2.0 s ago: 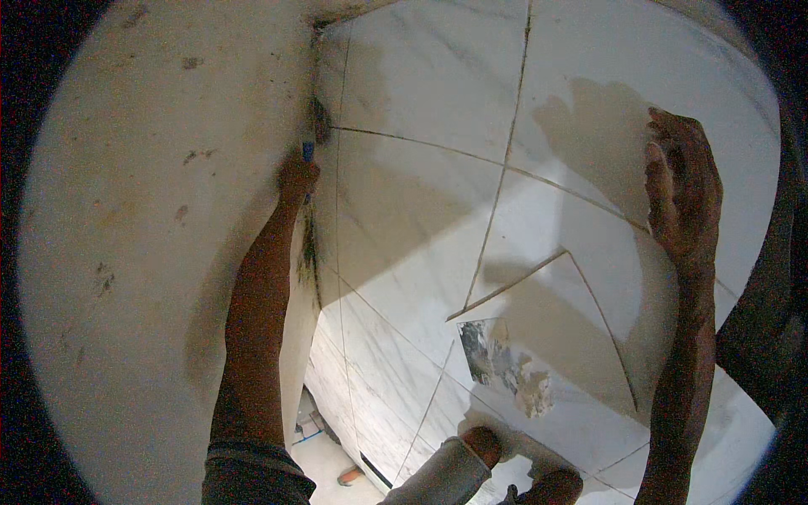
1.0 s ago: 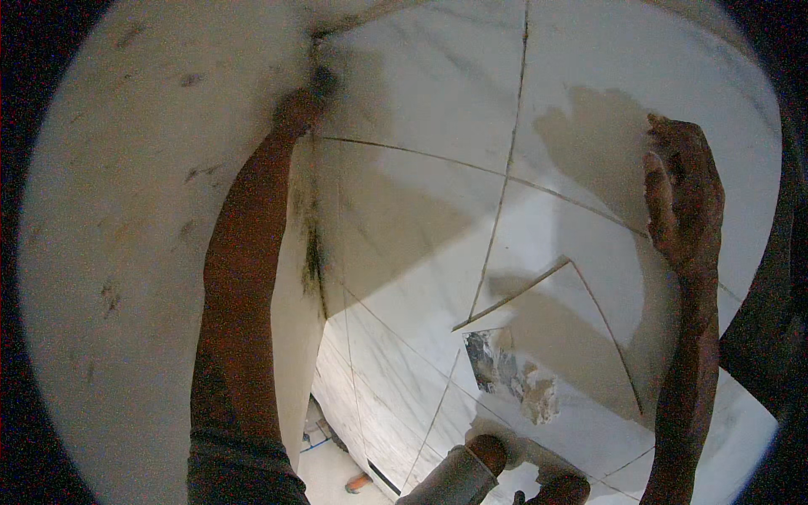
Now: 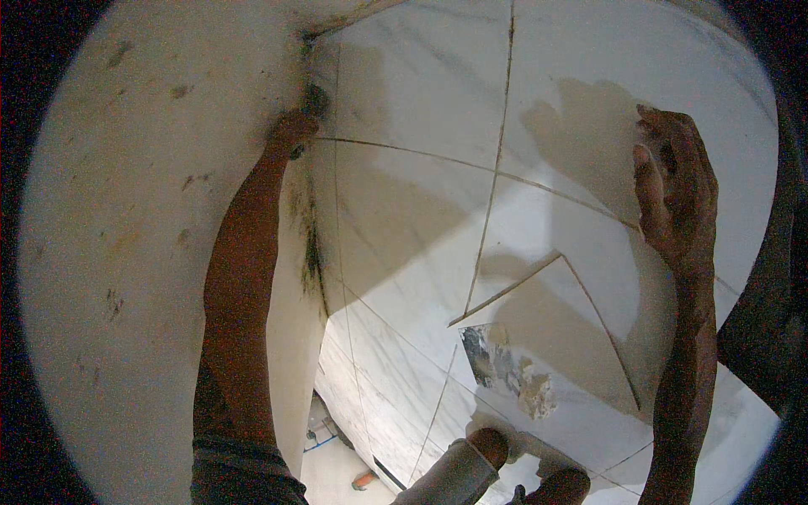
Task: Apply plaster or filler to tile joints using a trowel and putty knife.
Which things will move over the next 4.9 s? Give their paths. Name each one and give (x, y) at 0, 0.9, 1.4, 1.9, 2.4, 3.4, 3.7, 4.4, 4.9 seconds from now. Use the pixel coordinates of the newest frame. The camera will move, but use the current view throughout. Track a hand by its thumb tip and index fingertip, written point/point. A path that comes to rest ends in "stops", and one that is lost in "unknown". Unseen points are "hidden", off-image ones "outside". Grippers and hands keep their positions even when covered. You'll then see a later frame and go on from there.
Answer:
pointed trowel with blue handle: (314, 109) (316, 134) (321, 152) (300, 121) (335, 87) (320, 71) (319, 72) (299, 95) (312, 120)
left hand: (312, 126)/(308, 121) (312, 169)/(305, 165) (313, 190)/(303, 182) (305, 164)/(297, 149) (332, 102)/(321, 104) (319, 95)/(314, 101) (321, 92)/(314, 100) (294, 119)/(286, 120) (309, 143)/(300, 142)
right hand: (645, 149)/(647, 114) (636, 159)/(639, 125) (641, 167)/(644, 130) (649, 161)/(649, 123) (638, 153)/(639, 120) (619, 146)/(621, 115) (631, 144)/(633, 113) (643, 141)/(646, 106) (645, 151)/(644, 118)

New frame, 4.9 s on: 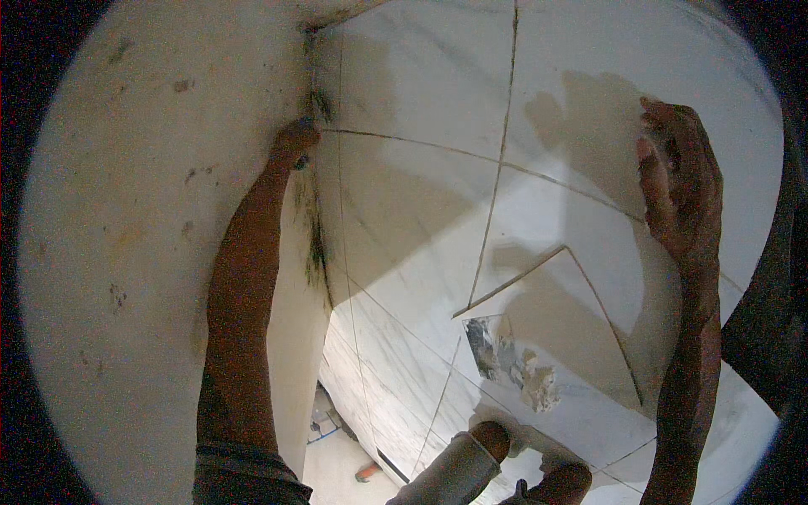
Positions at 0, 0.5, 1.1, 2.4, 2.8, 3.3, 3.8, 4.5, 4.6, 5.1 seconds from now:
pointed trowel with blue handle: (319, 111) (329, 125) (321, 137) outside outside outside outside outside outside outside
rectangular metal putty scraper: (491, 347) (491, 347) (491, 347) (491, 347) (491, 347) (487, 341) (460, 375) (441, 377) (437, 375) (408, 353)
left hand: (316, 134)/(307, 133) (329, 160)/(328, 161) (312, 171)/(310, 164) outside outside (442, 462)/(421, 444) (380, 497)/(391, 487) outside/(358, 501) outside/(355, 498) (336, 491)/(343, 478)
right hand: (652, 142)/(650, 109) (646, 148)/(648, 114) (660, 148)/(662, 110) outside outside outside outside outside outside outside

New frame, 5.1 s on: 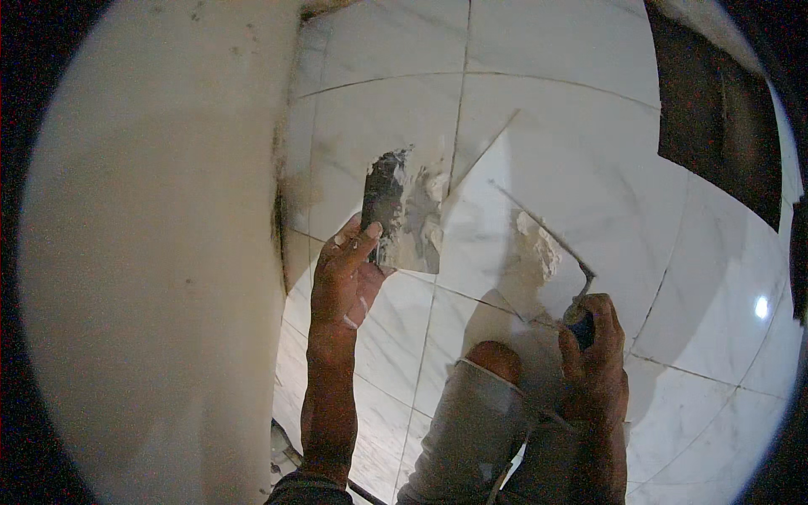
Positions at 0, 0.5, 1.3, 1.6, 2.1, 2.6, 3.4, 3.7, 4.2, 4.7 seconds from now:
pointed trowel with blue handle: (572, 255) (578, 259) (555, 277) (573, 263) (573, 262) (579, 266) (602, 265) (599, 256) (593, 241) (588, 229)
rectangular metal putty scraper: (403, 210) (419, 184) (420, 177) (445, 220) (435, 250) (472, 237) (472, 228) (472, 231) (486, 221) (493, 218)
left hand: (373, 227)/(382, 209) (420, 211)/(404, 190) (414, 189)/(416, 182) (449, 229)/(432, 205) (434, 259)/(426, 236) (466, 242)/(464, 240) (470, 251)/(463, 244) (469, 252)/(459, 239) (473, 235)/(468, 221) (475, 232)/(470, 217)
right hand: (569, 324)/(580, 305) (591, 315)/(591, 314) (570, 342)/(582, 309) (574, 324)/(587, 302) (582, 316)/(594, 297) (580, 320)/(600, 299) (614, 314)/(622, 299) (618, 300)/(624, 287) (618, 276)/(622, 256) (616, 254)/(616, 235)

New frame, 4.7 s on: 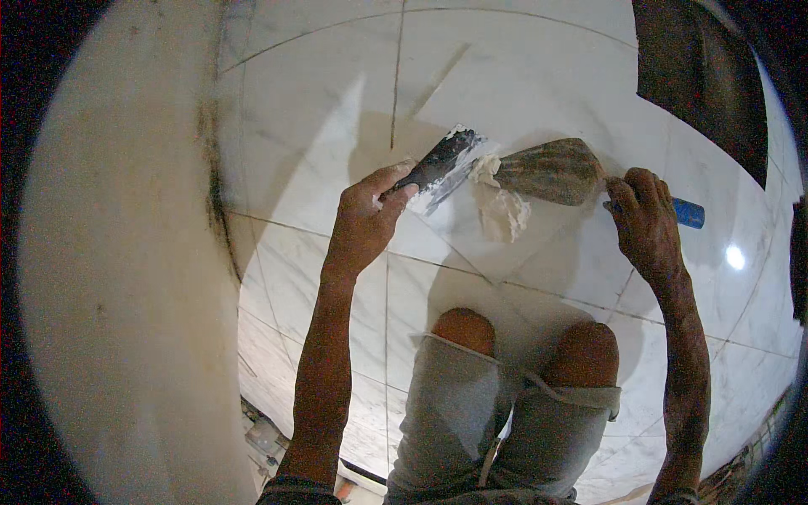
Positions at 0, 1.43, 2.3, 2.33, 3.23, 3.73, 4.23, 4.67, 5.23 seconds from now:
pointed trowel with blue handle: (574, 173) (492, 183) (242, 144) (235, 139) (214, 78) (216, 68) (214, 72) (214, 72) (229, 82)
left hand: (412, 186)/(406, 166) (489, 348)/(461, 254) (275, 272)/(255, 252) (265, 261)/(244, 244) (219, 98)/(213, 108) (215, 96)/(214, 103) (213, 95)/(210, 91) (212, 96)/(204, 86) (227, 111)/(220, 108)
right hand: (615, 206)/(615, 181) (502, 304)/(529, 249) (588, 150)/(585, 112) (613, 136)/(609, 105) (595, 97)/(594, 82) (580, 95)/(578, 80) (581, 96)/(580, 83) (586, 94)/(584, 79) (595, 104)/(593, 88)

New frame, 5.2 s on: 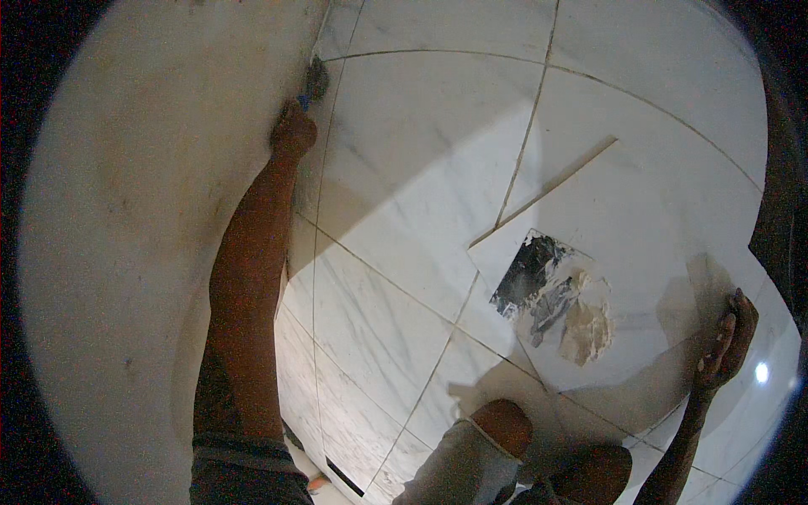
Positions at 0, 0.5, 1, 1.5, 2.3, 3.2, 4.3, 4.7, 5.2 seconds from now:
pointed trowel with blue handle: (314, 86) (303, 93) (281, 106) (299, 115) (289, 135) (293, 163) (354, 34) (368, 35) (355, 38)
left hand: (307, 123)/(299, 115) (286, 132)/(281, 119) (273, 148)/(260, 122) (290, 157)/(278, 132) (286, 189)/(282, 168) (288, 211)/(282, 208) (343, 50)/(335, 44) (356, 59)/(344, 72) (336, 57)/(326, 60)
right hand: (733, 322)/(738, 295) (731, 324)/(736, 295) (726, 324)/(731, 296) (730, 329)/(734, 302) (733, 335)/(736, 309) (734, 340)/(739, 313) (788, 243)/(784, 220) (773, 264)/(781, 230) (772, 249)/(772, 214)

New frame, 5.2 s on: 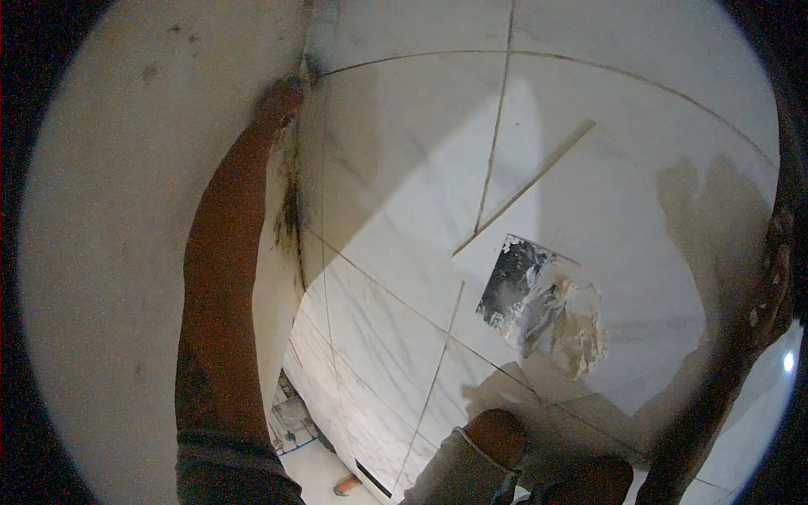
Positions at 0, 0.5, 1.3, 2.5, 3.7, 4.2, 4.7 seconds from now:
pointed trowel with blue handle: (309, 71) (309, 68) (338, 92) (294, 118) (288, 120) (299, 117) (290, 139)
left hand: (294, 94)/(287, 97) (295, 95)/(289, 94) (293, 116)/(291, 109) (279, 151)/(276, 135) (281, 167)/(269, 141) (286, 148)/(274, 129) (283, 176)/(272, 159)

